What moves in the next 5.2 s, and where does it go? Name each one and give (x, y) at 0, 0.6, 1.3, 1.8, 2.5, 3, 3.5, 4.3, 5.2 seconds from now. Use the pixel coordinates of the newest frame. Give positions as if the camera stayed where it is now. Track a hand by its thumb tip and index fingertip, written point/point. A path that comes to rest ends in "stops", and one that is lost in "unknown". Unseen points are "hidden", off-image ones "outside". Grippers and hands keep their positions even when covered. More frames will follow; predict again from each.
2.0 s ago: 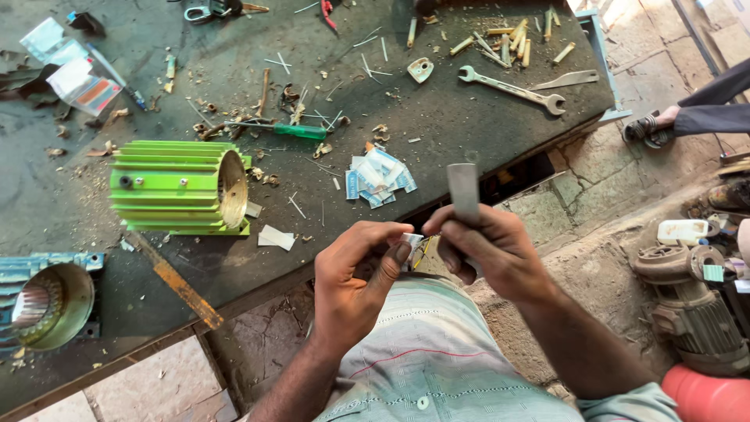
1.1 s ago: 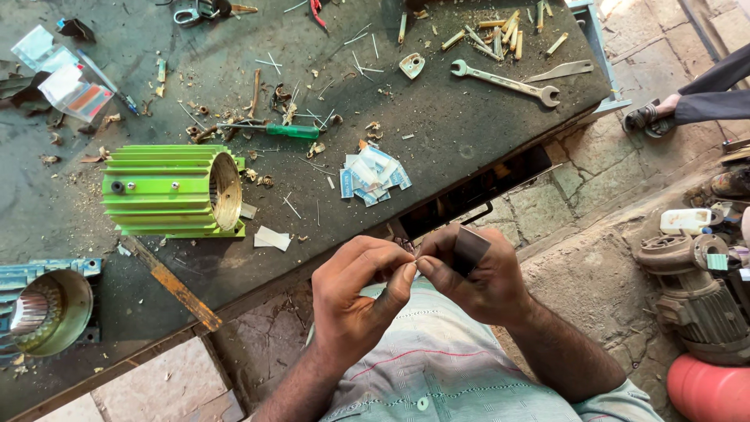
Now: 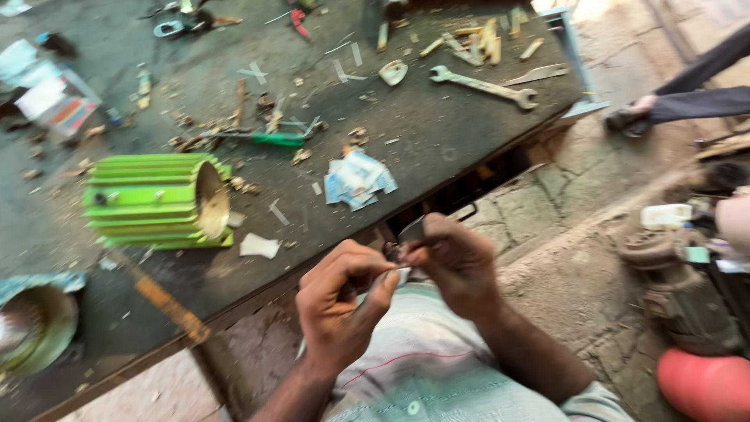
flat metal blade: (416, 233) (392, 266) (437, 264) (431, 282) (393, 246) (412, 319) (281, 316) (362, 244) (381, 196)
small insulation paper piece: (402, 271) (400, 301) (394, 280) (384, 276) (373, 248) (365, 273) (198, 267) (336, 248) (324, 180)
small insulation paper piece: (259, 246) (259, 246) (259, 246) (259, 246) (259, 246) (259, 246) (259, 246) (259, 246) (238, 248)
left hand: (392, 272)/(386, 268) (391, 289)/(389, 282) (379, 272)/(381, 253) (382, 285)/(375, 249) (380, 265)/(376, 277) (370, 298)/(369, 313) (202, 284)/(216, 298) (342, 270)/(349, 278) (259, 256)/(216, 240)
right hand: (416, 255)/(414, 247) (408, 279)/(403, 284) (402, 278)/(401, 272) (399, 291)/(405, 286) (405, 273)/(393, 228) (381, 293)/(357, 259) (223, 279)/(198, 271) (359, 252)/(353, 224) (372, 202)/(368, 182)

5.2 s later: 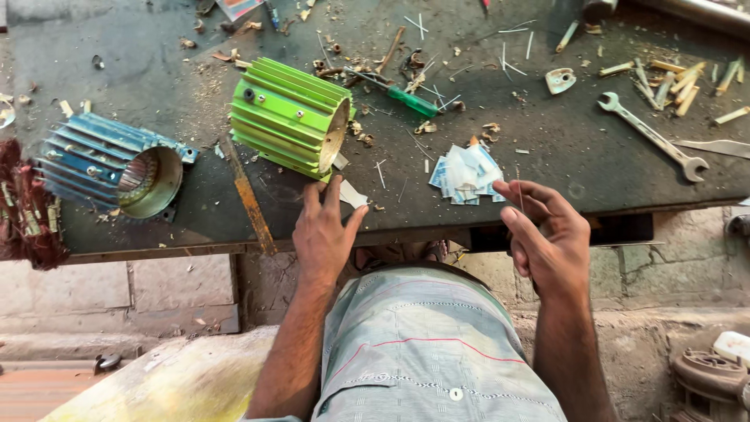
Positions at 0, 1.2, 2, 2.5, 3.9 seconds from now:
flat metal blade: (521, 209) (524, 251) (505, 267) (507, 270) (579, 240)
small insulation paper piece: (352, 196) (485, 247) (490, 243) (484, 246) (485, 268)
left hand: (365, 210)/(335, 180) (485, 249)/(487, 237) (483, 267)/(487, 257) (480, 268)/(481, 260) (482, 268)/(488, 254)
right hand: (510, 211)/(513, 189) (530, 265)/(524, 231) (503, 291)/(500, 240) (506, 298)/(498, 240) (540, 261)/(524, 230)

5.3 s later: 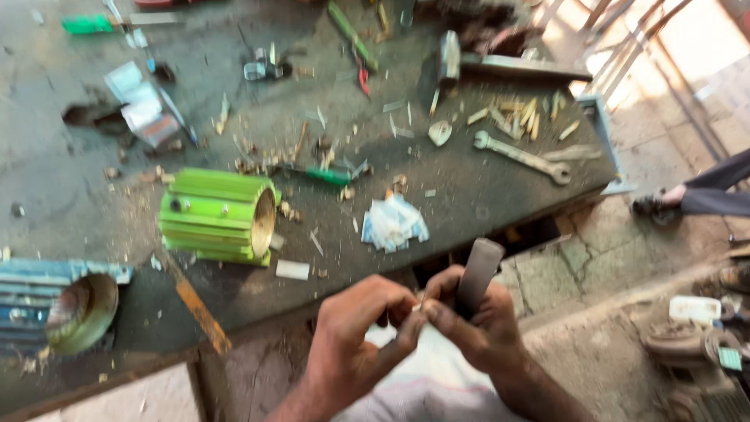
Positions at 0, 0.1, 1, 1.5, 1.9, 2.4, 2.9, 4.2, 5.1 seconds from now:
flat metal blade: (478, 275) (482, 275) (416, 283) (469, 302) (433, 258) (444, 303) (460, 270) (445, 315) (402, 302)
small insulation paper piece: (420, 305) (421, 300) (412, 304) (374, 305) (394, 281) (378, 307) (409, 278) (385, 332) (359, 289)
left hand: (418, 315)/(407, 309) (417, 313)/(405, 308) (410, 308)/(406, 307) (368, 279)/(367, 277) (385, 277)/(393, 271) (407, 311)/(399, 271) (418, 312)/(410, 302) (391, 354)/(387, 356) (373, 296)/(371, 286)
right hand: (431, 307)/(433, 303) (433, 308)/(436, 302) (427, 300)/(419, 303) (479, 316)/(456, 320) (439, 273)/(437, 269) (412, 323)/(416, 315) (431, 290)/(424, 288) (446, 307)/(405, 286) (394, 317)/(392, 279)

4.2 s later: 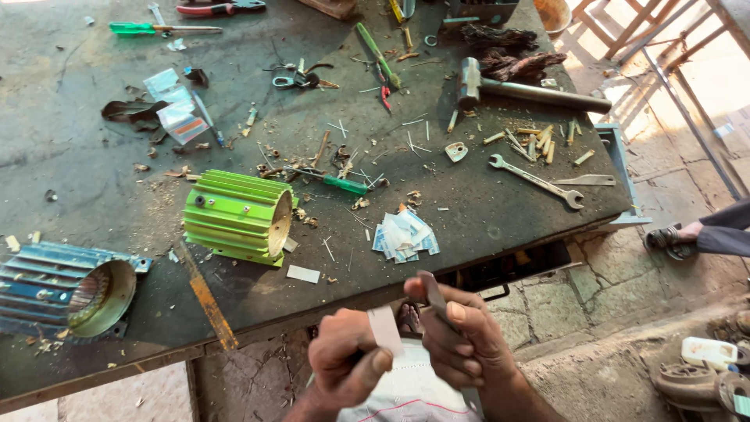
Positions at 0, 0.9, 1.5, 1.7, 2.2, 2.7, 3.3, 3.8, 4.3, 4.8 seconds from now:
flat metal blade: (443, 316) (402, 304) (379, 313) (377, 306) (382, 299) (415, 278) (392, 297) (394, 297) (404, 320) (378, 309)
small insulation paper piece: (386, 331) (362, 292) (333, 291) (331, 292) (321, 283) (343, 284) (372, 285) (373, 285) (386, 296) (400, 307)
left hand: (390, 351)/(387, 354) (375, 299)/(373, 289) (327, 279)/(330, 271) (340, 285)/(337, 275) (331, 284)/(333, 277) (353, 291)/(354, 287) (377, 309)/(372, 299) (374, 306)/(373, 297) (372, 313)/(370, 312) (379, 325)/(378, 324)
right hand: (444, 309)/(406, 289) (395, 317)/(393, 282) (378, 329)/(366, 285) (381, 324)/(371, 281) (387, 315)/(377, 276) (416, 295)/(408, 256) (401, 315)/(386, 280) (400, 316)/(385, 283) (411, 361)/(369, 282) (404, 343)/(373, 289)

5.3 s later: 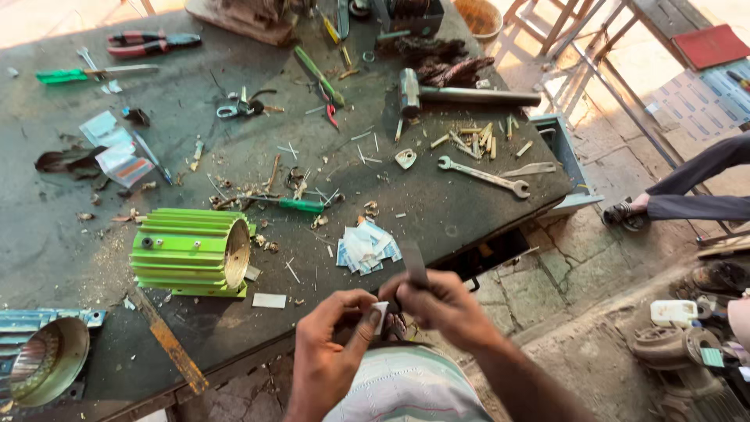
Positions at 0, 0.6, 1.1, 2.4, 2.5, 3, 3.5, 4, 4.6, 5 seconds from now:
flat metal blade: (416, 270) (484, 292) (544, 317) (575, 274) (568, 278) (547, 302) (540, 307) (552, 312) (582, 327) (568, 298)
small insulation paper piece: (379, 316) (445, 338) (512, 343) (538, 319) (543, 320) (556, 316) (548, 332) (542, 346) (497, 324) (525, 314)
left hand: (377, 314)/(374, 303) (441, 335)/(438, 327) (509, 339)/(498, 339) (528, 309)/(526, 309) (532, 312)/(529, 312) (551, 319)/(548, 317) (531, 330)/(530, 328) (514, 328)/(513, 328) (488, 305)/(491, 304) (510, 305)/(508, 301)
right hand: (402, 293)/(387, 293) (456, 329)/(448, 326) (514, 339)/(517, 335) (584, 280)/(547, 273) (563, 278)/(547, 276) (570, 319)/(546, 320) (563, 325)/(544, 332) (573, 324)/(549, 329) (594, 328)/(574, 341) (554, 308)/(547, 309)

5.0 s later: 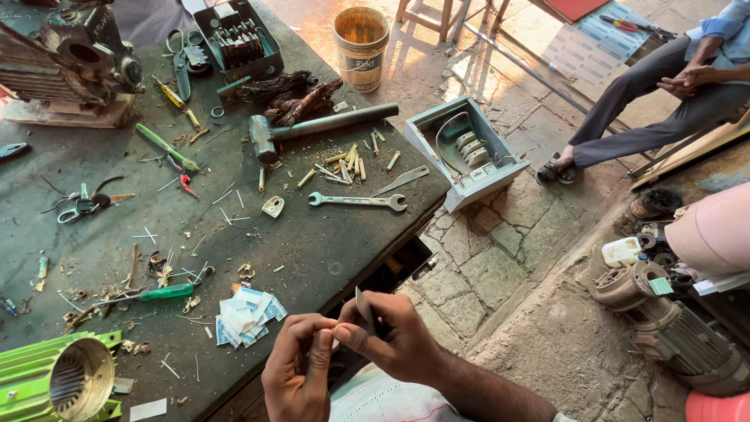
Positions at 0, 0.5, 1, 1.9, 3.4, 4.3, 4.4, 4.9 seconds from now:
flat metal blade: (366, 312) (358, 343) (384, 304) hidden (251, 343) (275, 293) (267, 284) (247, 316)
small insulation paper piece: (335, 340) (311, 365) (326, 328) (319, 357) (218, 367) (240, 302) (231, 299) (176, 300)
left hand: (328, 332)/(333, 326) (324, 349)/(311, 324) (336, 345)/(333, 342) (322, 354)/(324, 353) (204, 358)/(213, 358) (126, 360)/(131, 362) (121, 366)/(125, 368) (77, 407)/(76, 407)
right hand: (343, 331)/(351, 329) (349, 362)/(364, 348) (369, 333)/(360, 332) (351, 373)/(323, 349) (231, 370)/(237, 322) (254, 300)/(263, 270) (243, 297)/(251, 266) (233, 324)/(233, 295)

